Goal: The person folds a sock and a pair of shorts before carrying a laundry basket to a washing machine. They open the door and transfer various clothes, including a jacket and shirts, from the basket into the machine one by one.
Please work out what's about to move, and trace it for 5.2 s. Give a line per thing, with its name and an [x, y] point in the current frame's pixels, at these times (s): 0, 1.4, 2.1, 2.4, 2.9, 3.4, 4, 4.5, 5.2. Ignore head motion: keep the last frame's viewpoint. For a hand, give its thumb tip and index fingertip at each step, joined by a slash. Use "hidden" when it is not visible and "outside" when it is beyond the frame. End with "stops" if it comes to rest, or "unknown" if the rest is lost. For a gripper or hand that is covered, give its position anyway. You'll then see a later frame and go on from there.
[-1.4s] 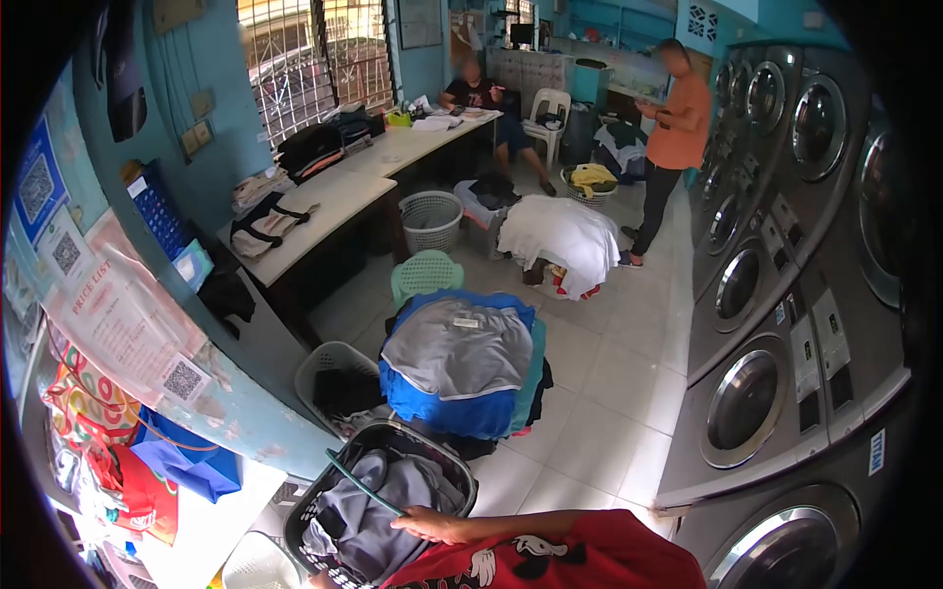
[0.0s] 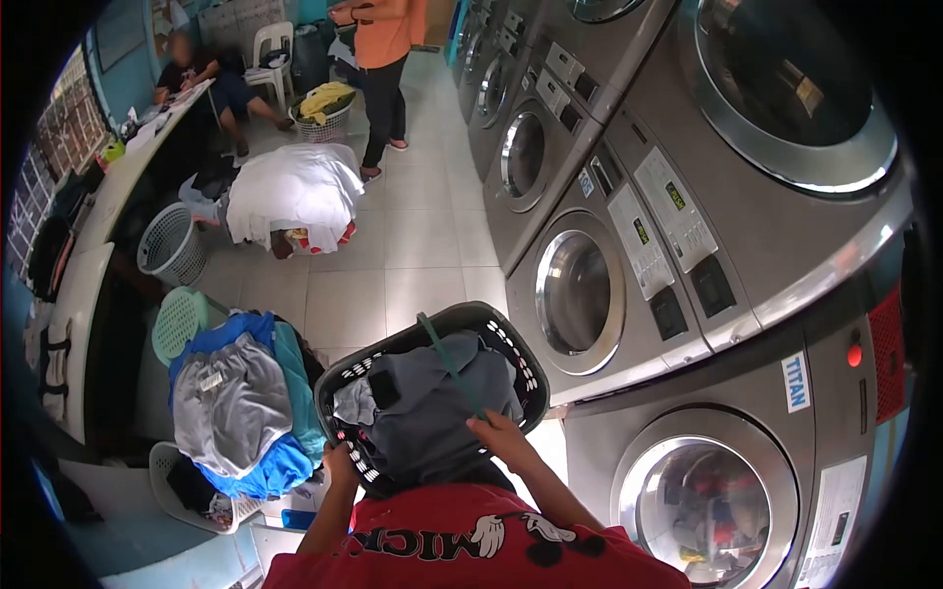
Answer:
dark green laundry basket: [432, 401] [459, 228] [484, 211] [477, 222] [488, 228] [489, 227] [495, 256] [517, 334] [502, 412]
round washing machine door: [578, 292] [578, 292] [578, 292] [578, 292] [578, 292] [578, 292] [578, 292] [570, 298] [545, 293]
blue-gray shorts: [439, 409] [458, 229] [483, 215] [474, 226] [485, 230] [486, 229] [494, 256] [514, 335] [500, 413]
gray sock with black cuff: [362, 398] [445, 182] [494, 202] [488, 214] [493, 215] hidden hidden hidden hidden
left hand: [349, 446]/[345, 439] [417, 203]/[412, 206] [543, 167]/[545, 166] [543, 176]/[544, 177] [543, 180]/[545, 177] [536, 184]/[540, 180] [538, 212]/[536, 218] [586, 317]/[589, 317] [527, 330]/[538, 328]
right hand: [472, 421]/[472, 427] [477, 209]/[475, 214] [469, 226]/[461, 225] [446, 236]/[443, 236] [456, 243]/[466, 242] [460, 241]/[470, 239] [466, 273]/[474, 270] [505, 360]/[495, 360] [479, 450]/[477, 451]

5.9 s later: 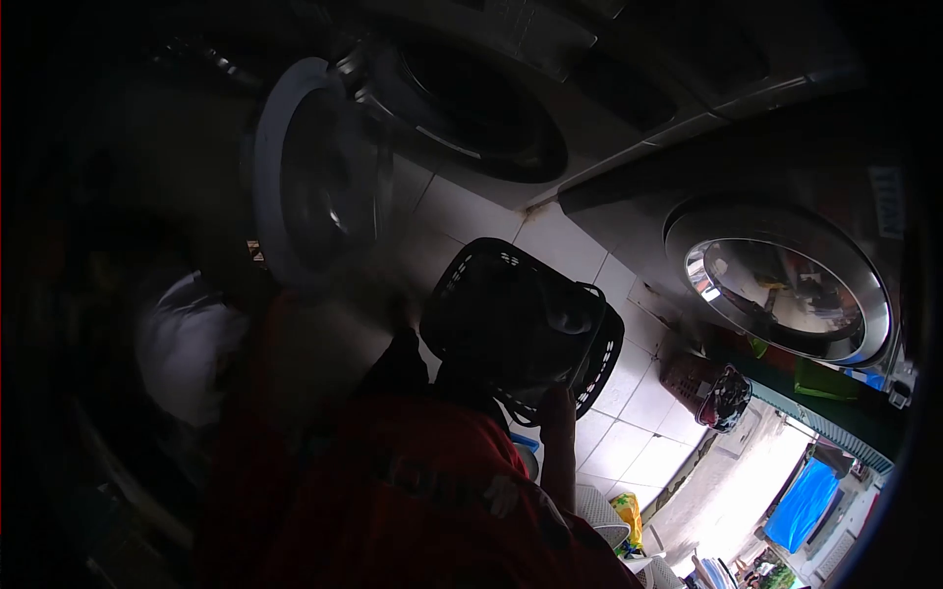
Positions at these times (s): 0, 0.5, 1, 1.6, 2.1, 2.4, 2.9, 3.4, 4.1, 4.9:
dark green laundry basket: [519, 331] [506, 286] [408, 192] [395, 187] [394, 186] [395, 186] [391, 185] [406, 197] [407, 231] [411, 198]
round washing machine door: [317, 174] [271, 152] [266, 147] [263, 115] [279, 124] stops
blue-gray shorts: [519, 327] [505, 281] [412, 194] [403, 190] [395, 188] [395, 192] [394, 189] [400, 197] [435, 86] [534, 87]
black jacket with red and white stripes: hidden hidden hidden hidden hidden hidden hidden hidden [405, 226] [409, 186]
left hand: [288, 263]/[279, 250] [188, 199]/[167, 189] [170, 150]/[157, 137] [187, 102]/[172, 85] [381, 242]/[357, 247] [380, 237]/[362, 238] [383, 243]/[364, 242] [384, 244]/[364, 240] [414, 292]/[388, 280] [349, 209]/[331, 205]
right hand: [551, 386]/[549, 391] [538, 330]/[536, 320] [430, 233]/[433, 234] [465, 233]/[463, 240] [469, 193]/[466, 186] [456, 202]/[459, 199] [461, 211]/[462, 210] [452, 218]/[436, 205] [502, 56]/[494, 49] [388, 180]/[382, 153]

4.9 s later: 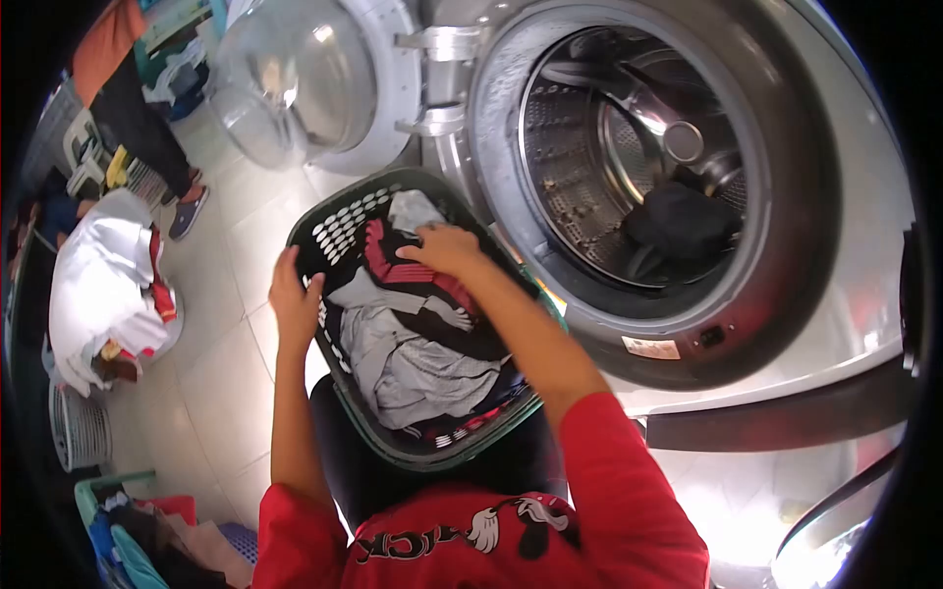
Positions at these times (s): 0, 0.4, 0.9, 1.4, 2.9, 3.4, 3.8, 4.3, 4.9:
black jacket with red and white stripes: [430, 287] [443, 265] [671, 196] [620, 229] hidden hidden hidden hidden hidden
light gray shirt: [413, 361] [413, 361] [413, 361] [410, 315] [616, 239] stops
navy shirt with white stripes: hidden hidden hidden [430, 402] [589, 121] [665, 203] stops
left hand: [318, 275]/[296, 250] [320, 291]/[310, 267] [320, 291]/[317, 268] [313, 290]/[316, 269] [308, 291]/[318, 270] [310, 292]/[318, 271] [309, 292]/[318, 272] [315, 294]/[320, 272] [317, 297]/[322, 276]
right hand: [405, 270]/[420, 227] [461, 234]/[458, 219] [603, 137]/[622, 118] [428, 315]/[419, 280] [614, 143]/[638, 125] [410, 269]/[405, 226] [402, 288]/[400, 245] [460, 230]/[458, 223] [529, 153]/[529, 150]

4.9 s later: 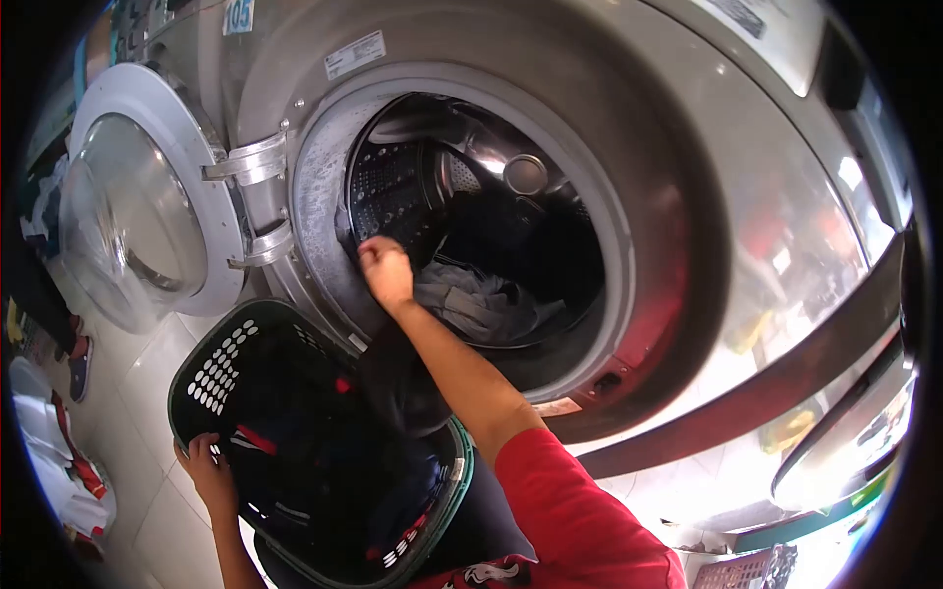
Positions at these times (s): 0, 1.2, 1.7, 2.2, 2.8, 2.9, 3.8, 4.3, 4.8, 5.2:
light gray shirt: [479, 302] [479, 302] [479, 302] [479, 302] [499, 282] [483, 277] [469, 252] [480, 288] stops
navy shirt with white stripes: [516, 243] [522, 286] [489, 283] [404, 237] [395, 235] [395, 235] [395, 235] [395, 235] [395, 235] [399, 191]
right hand: [364, 254]/[364, 250] [472, 239]/[480, 221] [456, 209]/[466, 206] [362, 210]/[391, 178] [456, 249]/[473, 243] [427, 253]/[444, 246] [472, 179]/[484, 167] [475, 166]/[476, 164] [434, 235]/[446, 221] [436, 140]/[443, 147]

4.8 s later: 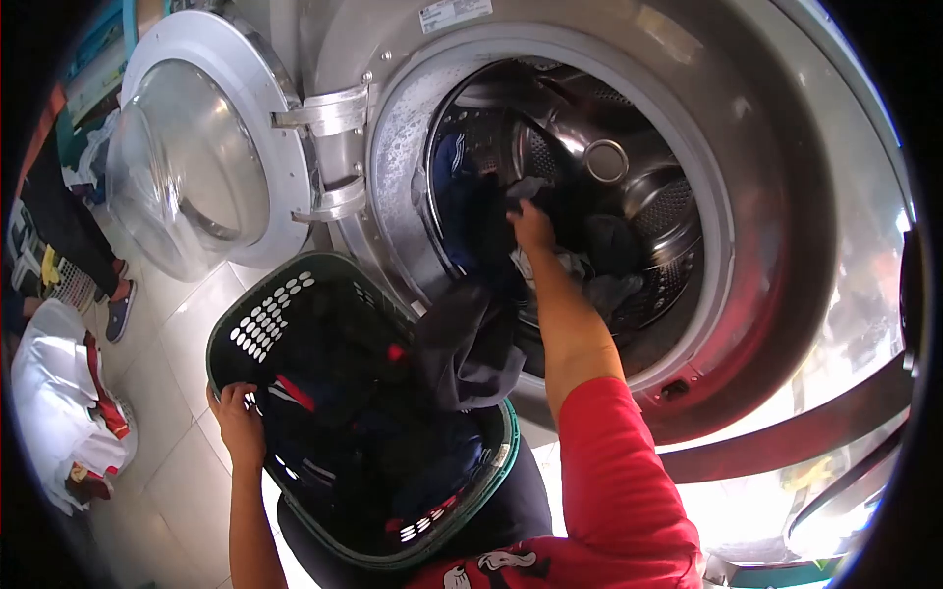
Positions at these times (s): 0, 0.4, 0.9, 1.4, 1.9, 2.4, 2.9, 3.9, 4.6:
dark green laundry basket: [361, 412] [362, 414] [361, 411] [362, 415] [373, 430] [365, 404] [364, 410] [367, 395] [364, 395]
blue-gray shorts: [611, 243] [611, 243] [611, 243] [611, 243] [611, 243] [611, 243] [611, 243] [595, 252] [530, 134]
black jacket with red and white stripes: hidden hidden hidden hidden hidden [523, 220] [492, 219] [302, 408] [302, 408]
light gray shirt: [545, 265] [545, 265] [545, 265] [533, 255] [423, 337] [437, 394] stops
navy shirt with white stripes: [464, 206] [485, 159] [464, 200] [499, 180] [198, 422] [317, 396] [313, 398] hidden hidden
left hand: [247, 410]/[251, 392] [248, 411]/[253, 396] [246, 409]/[252, 394] [250, 412]/[245, 387] [224, 392]/[208, 370] [290, 391]/[264, 363] [291, 392]/[267, 362] [301, 388]/[277, 359] [303, 390]/[282, 362]
right hand: [508, 210]/[522, 198] [531, 110]/[536, 119] [482, 252]/[506, 229] [553, 138]/[571, 135] [285, 417]/[271, 371] [517, 251]/[561, 233] [521, 210]/[541, 207] [533, 213]/[545, 208] [457, 98]/[452, 93]

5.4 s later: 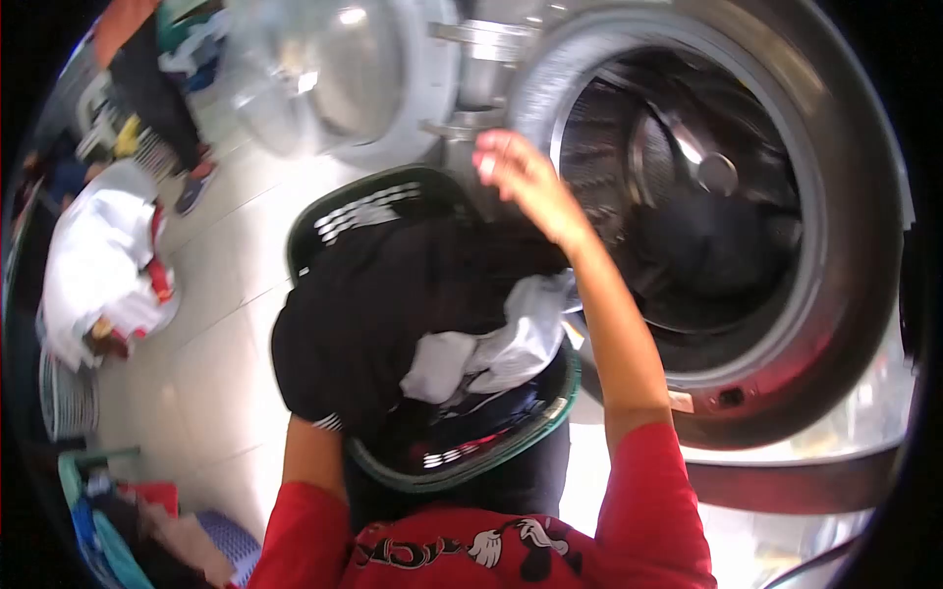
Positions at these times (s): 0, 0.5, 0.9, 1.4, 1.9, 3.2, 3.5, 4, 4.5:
dark green laundry basket: [432, 331] [432, 350] [431, 344] stops
black jacket with red and white stripes: [361, 317] [361, 317] [361, 317] [361, 317] [407, 214] [710, 386] stops
navy shirt with white stripes: hidden [374, 347] [374, 350] [373, 354] [381, 319] [370, 297] [361, 209] [372, 125] [438, 152]
charcoal gray garment: [508, 258] [523, 162] [524, 209] [524, 221] [650, 271] hidden hidden hidden hidden
left hand: [367, 318]/[352, 290] [368, 294]/[361, 270] unknown
right hand: [489, 164]/[483, 143] outside unknown

